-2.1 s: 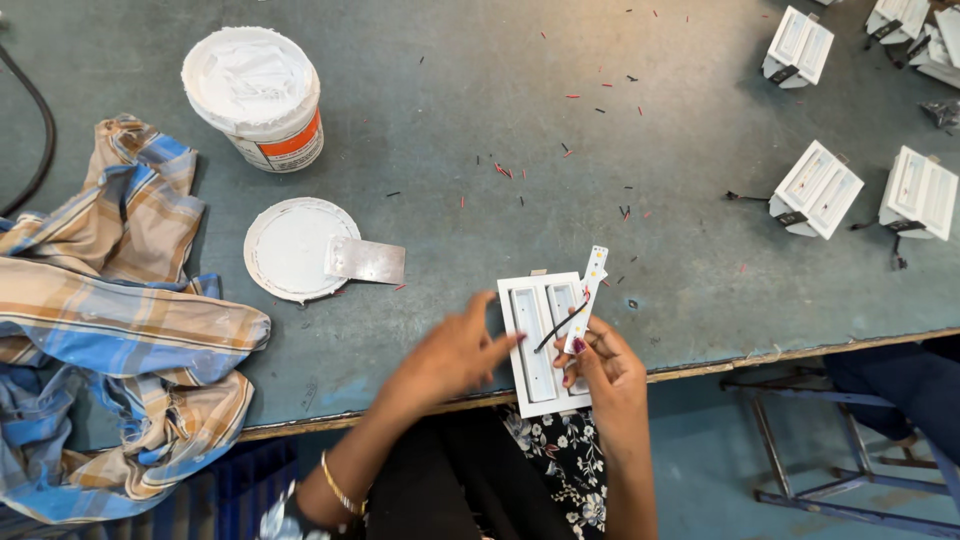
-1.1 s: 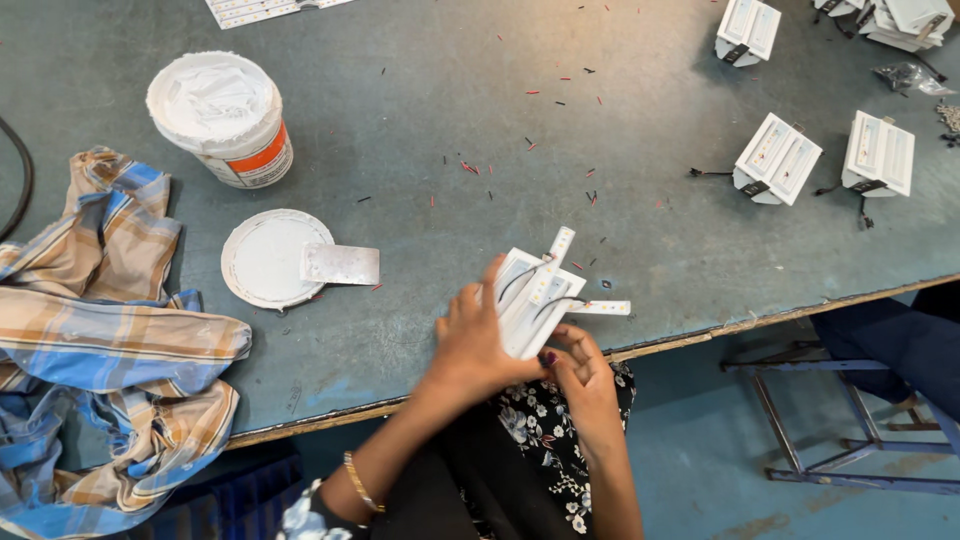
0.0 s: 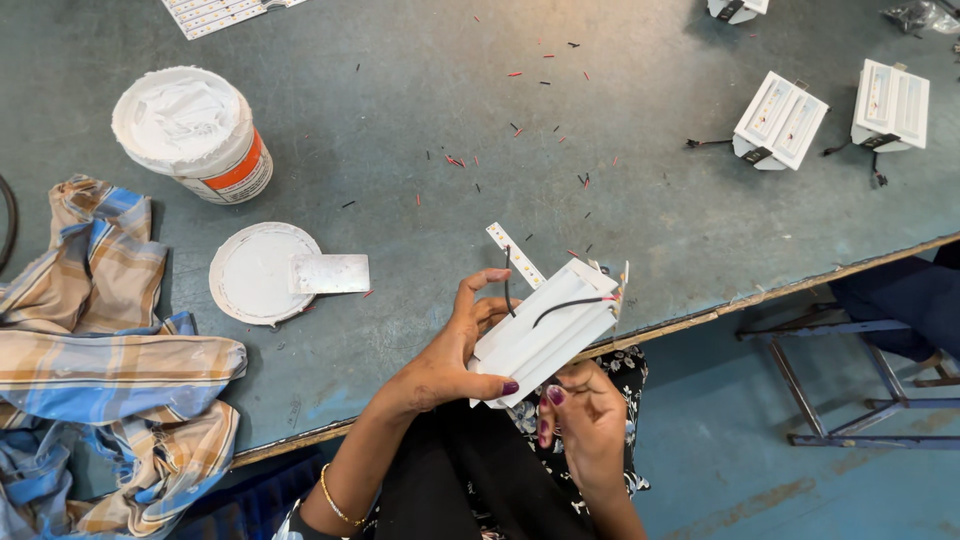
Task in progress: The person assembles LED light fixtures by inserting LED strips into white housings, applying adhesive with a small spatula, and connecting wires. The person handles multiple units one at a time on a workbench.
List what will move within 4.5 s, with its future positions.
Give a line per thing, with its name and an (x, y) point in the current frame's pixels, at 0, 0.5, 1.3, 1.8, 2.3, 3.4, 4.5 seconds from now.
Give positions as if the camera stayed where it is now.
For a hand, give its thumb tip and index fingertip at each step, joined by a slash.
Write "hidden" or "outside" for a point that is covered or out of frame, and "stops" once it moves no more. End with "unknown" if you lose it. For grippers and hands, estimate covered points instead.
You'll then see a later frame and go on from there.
white light fixture housing: (543, 330) (559, 336) (553, 378) (562, 383) (564, 373) (543, 343) (548, 330)
white wired LED strip: (621, 295) (634, 333) (602, 474) (605, 448) (595, 406) (566, 354) (592, 332)
white wired LED strip: (516, 256) (516, 261) (545, 264) (571, 267) (585, 257) (551, 239) (476, 272)
left hand: (510, 390)/(505, 275) (522, 404)/(522, 282) (511, 457)/(554, 328) (527, 464)/(577, 338) (533, 454)/(579, 328) (516, 411)/(545, 297) (515, 351)/(509, 301)
right hand: (558, 391)/(556, 389) (609, 389)/(609, 336) (596, 434)/(586, 397) (566, 437)/(556, 412) (585, 423)/(577, 399) (572, 352)/(564, 337) (597, 343)/(594, 342)

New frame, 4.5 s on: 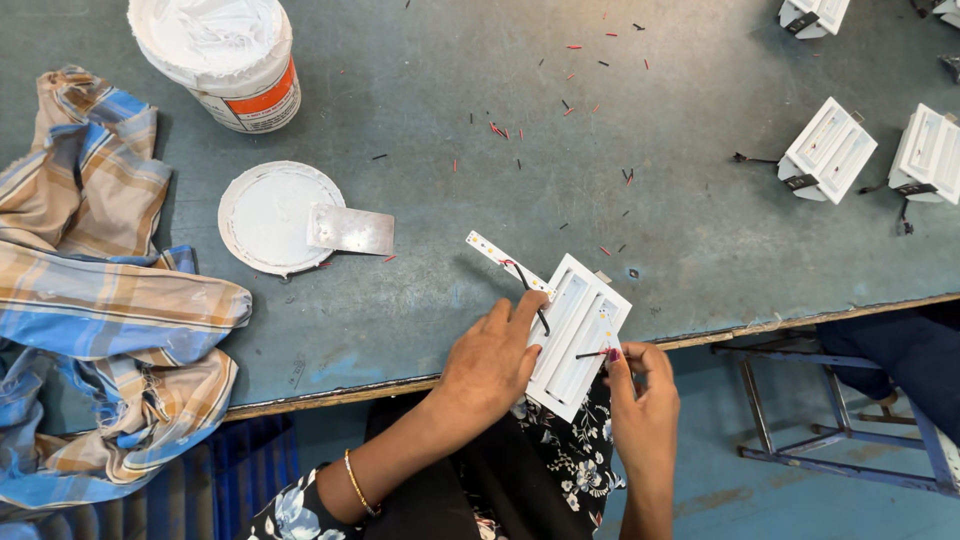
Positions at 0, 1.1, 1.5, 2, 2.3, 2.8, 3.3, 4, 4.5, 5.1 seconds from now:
white light fixture housing: (573, 336) (556, 322) (562, 342) (552, 337) (552, 337) (552, 337) (552, 337) (552, 337) (552, 337) (557, 330)
white wired LED strip: (612, 342) (591, 290) (589, 308) (587, 302) (587, 301) (587, 299) (591, 280) (591, 317) (582, 317) (584, 302)
white wired LED strip: (507, 262) (498, 382) stops
left hand: (536, 351)/(538, 300) (600, 462)/(596, 383) (568, 306)/(571, 267) (568, 300)/(568, 289) (572, 293)/(554, 292) (571, 290)/(556, 288) (573, 315)/(570, 311) (561, 317)/(551, 304) (553, 314)/(555, 303) (565, 282)/(559, 280)
right hand: (615, 355)/(611, 352) (599, 300)/(591, 294) (597, 325)/(598, 309) (600, 318)/(605, 306) (604, 307)/(597, 317) (619, 298)/(644, 303) (586, 315)/(598, 284) (606, 336)/(608, 318) (611, 336)/(613, 328) (554, 376)/(645, 300)

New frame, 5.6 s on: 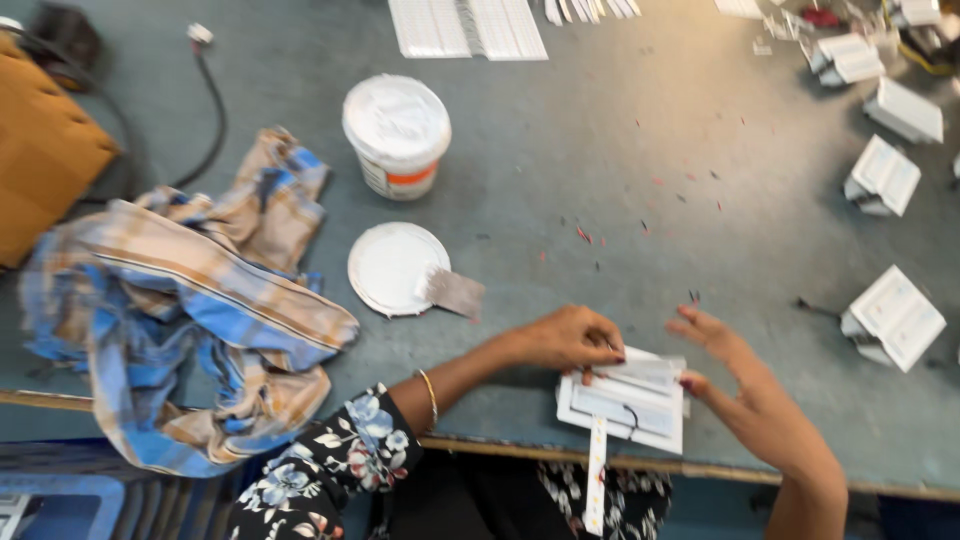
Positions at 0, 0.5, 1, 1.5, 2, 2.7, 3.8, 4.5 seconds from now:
white light fixture housing: (622, 399) (599, 383) hidden hidden hidden hidden (595, 385) (595, 385)
white wired LED strip: (638, 369) hidden hidden hidden hidden hidden (611, 361) (614, 362)
white wired LED strip: (597, 474) hidden hidden hidden hidden hidden (566, 461) (566, 461)
flat metal spatula: (453, 293) (455, 290) (450, 275) (402, 99) (405, 109) (386, 100) (662, 367) (606, 357)
left hand: (620, 363)/(618, 363) (601, 352)/(609, 362) (617, 344)/(607, 348) (611, 330)/(624, 328) (607, 330)/(626, 323) (610, 331)/(622, 329) (568, 369)/(593, 361) (573, 370)/(599, 362)
right hand: (664, 383)/(664, 320) (474, 303)/(484, 275) (468, 283)/(478, 268) (428, 102)/(424, 83) (419, 112)/(412, 99) (406, 103)/(390, 82) (682, 415)/(683, 383) (635, 416)/(624, 385)

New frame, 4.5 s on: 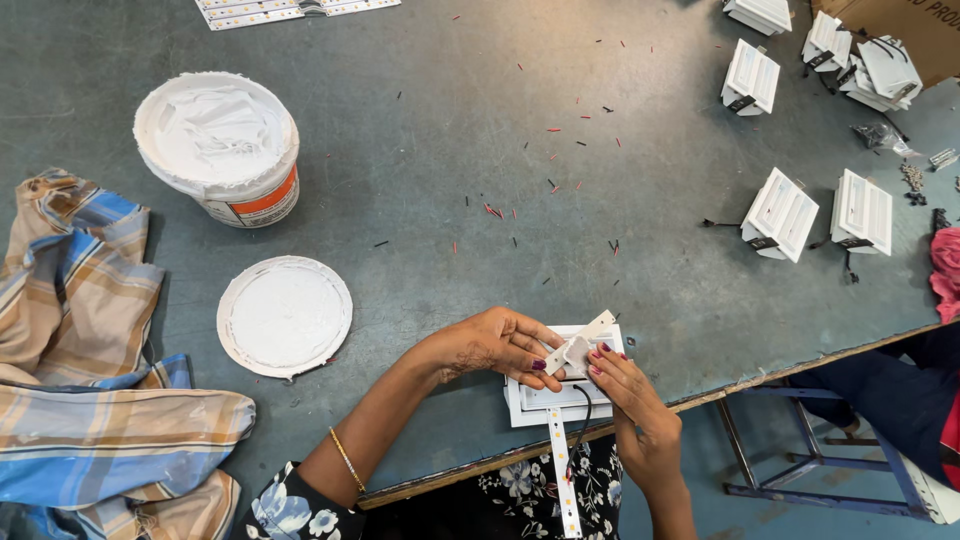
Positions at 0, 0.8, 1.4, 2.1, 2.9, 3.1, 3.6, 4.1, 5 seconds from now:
flat metal spatula: (576, 355) (590, 358) (589, 358) (592, 354) (590, 350) (589, 352) (608, 339) (608, 340) (624, 340)
right hand: (610, 392)/(593, 367) (633, 388)/(603, 367) (636, 387)/(604, 368) (638, 377)/(607, 359) (637, 378)/(606, 357) (631, 387)/(601, 363) (651, 364)/(623, 344) (643, 379)/(618, 350) (668, 370)/(642, 350)

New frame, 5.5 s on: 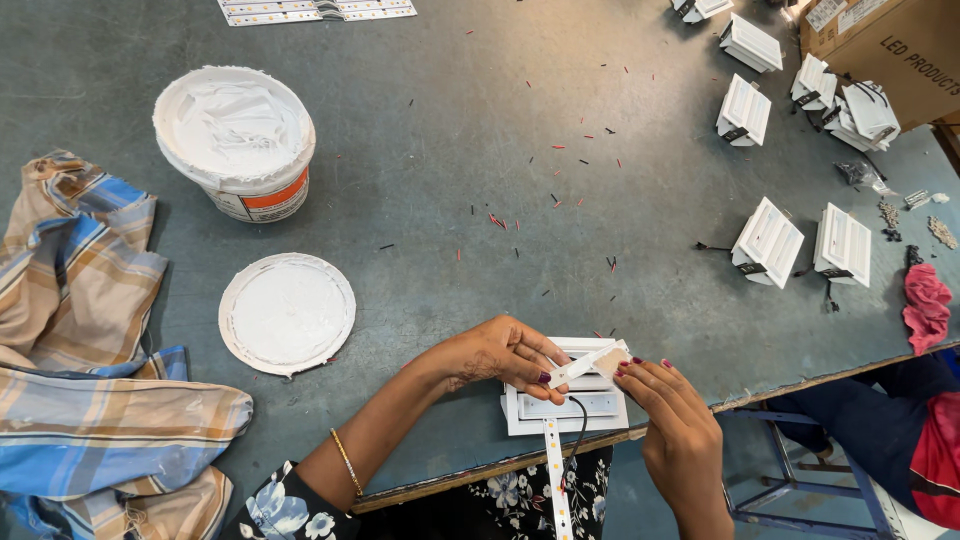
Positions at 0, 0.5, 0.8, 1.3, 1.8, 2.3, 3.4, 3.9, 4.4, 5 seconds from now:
flat metal spatula: (614, 363) (588, 378) (584, 378) (575, 391) (587, 386) (637, 366) (643, 344) (687, 362) (634, 361) (638, 373)
left hand: (546, 376)/(565, 361) (550, 373)/(571, 364) (547, 375)/(571, 365) (549, 377)/(571, 367) (550, 377)/(572, 369) (550, 378)/(569, 365) (556, 393)/(575, 372) (550, 371)/(570, 361) stops
right hand: (653, 398)/(626, 370) (628, 421)/(602, 388) (616, 427)/(593, 391) (594, 435)/(576, 406) (624, 432)/(600, 403) (675, 404)/(667, 374) (643, 334)/(654, 306) (696, 363)/(725, 350) (674, 391)/(649, 366) (678, 402)/(656, 378)

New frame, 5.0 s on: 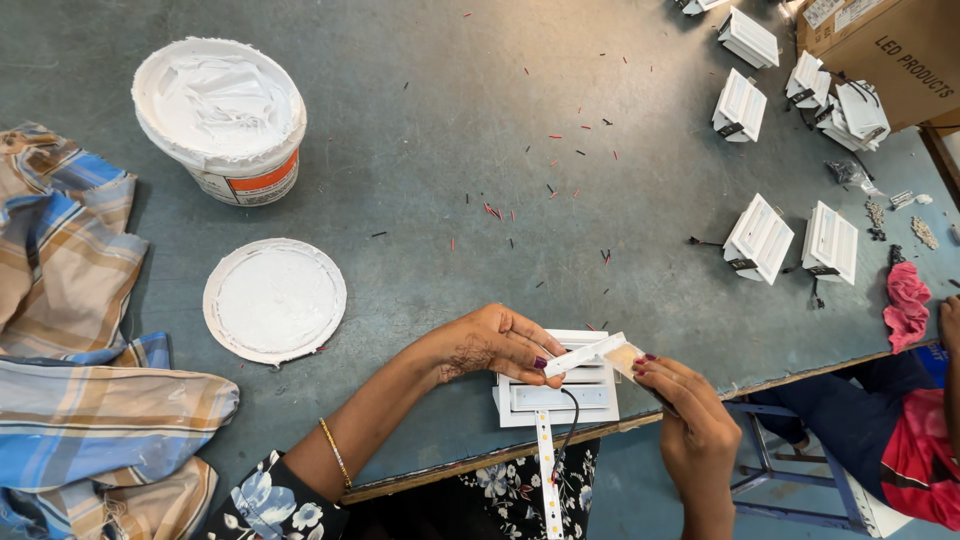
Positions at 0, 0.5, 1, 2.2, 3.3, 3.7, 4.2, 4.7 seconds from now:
flat metal spatula: (630, 363) (628, 358) (616, 357) (583, 377) (576, 382) (627, 359) (623, 377) (632, 359)
right hand: (669, 391)/(648, 368) (655, 384)/(642, 366) (645, 387)/(633, 369) (608, 407)/(595, 391) (611, 425)/(593, 397) (653, 397)/(642, 371) (644, 417)/(632, 385) (655, 388)/(658, 368)

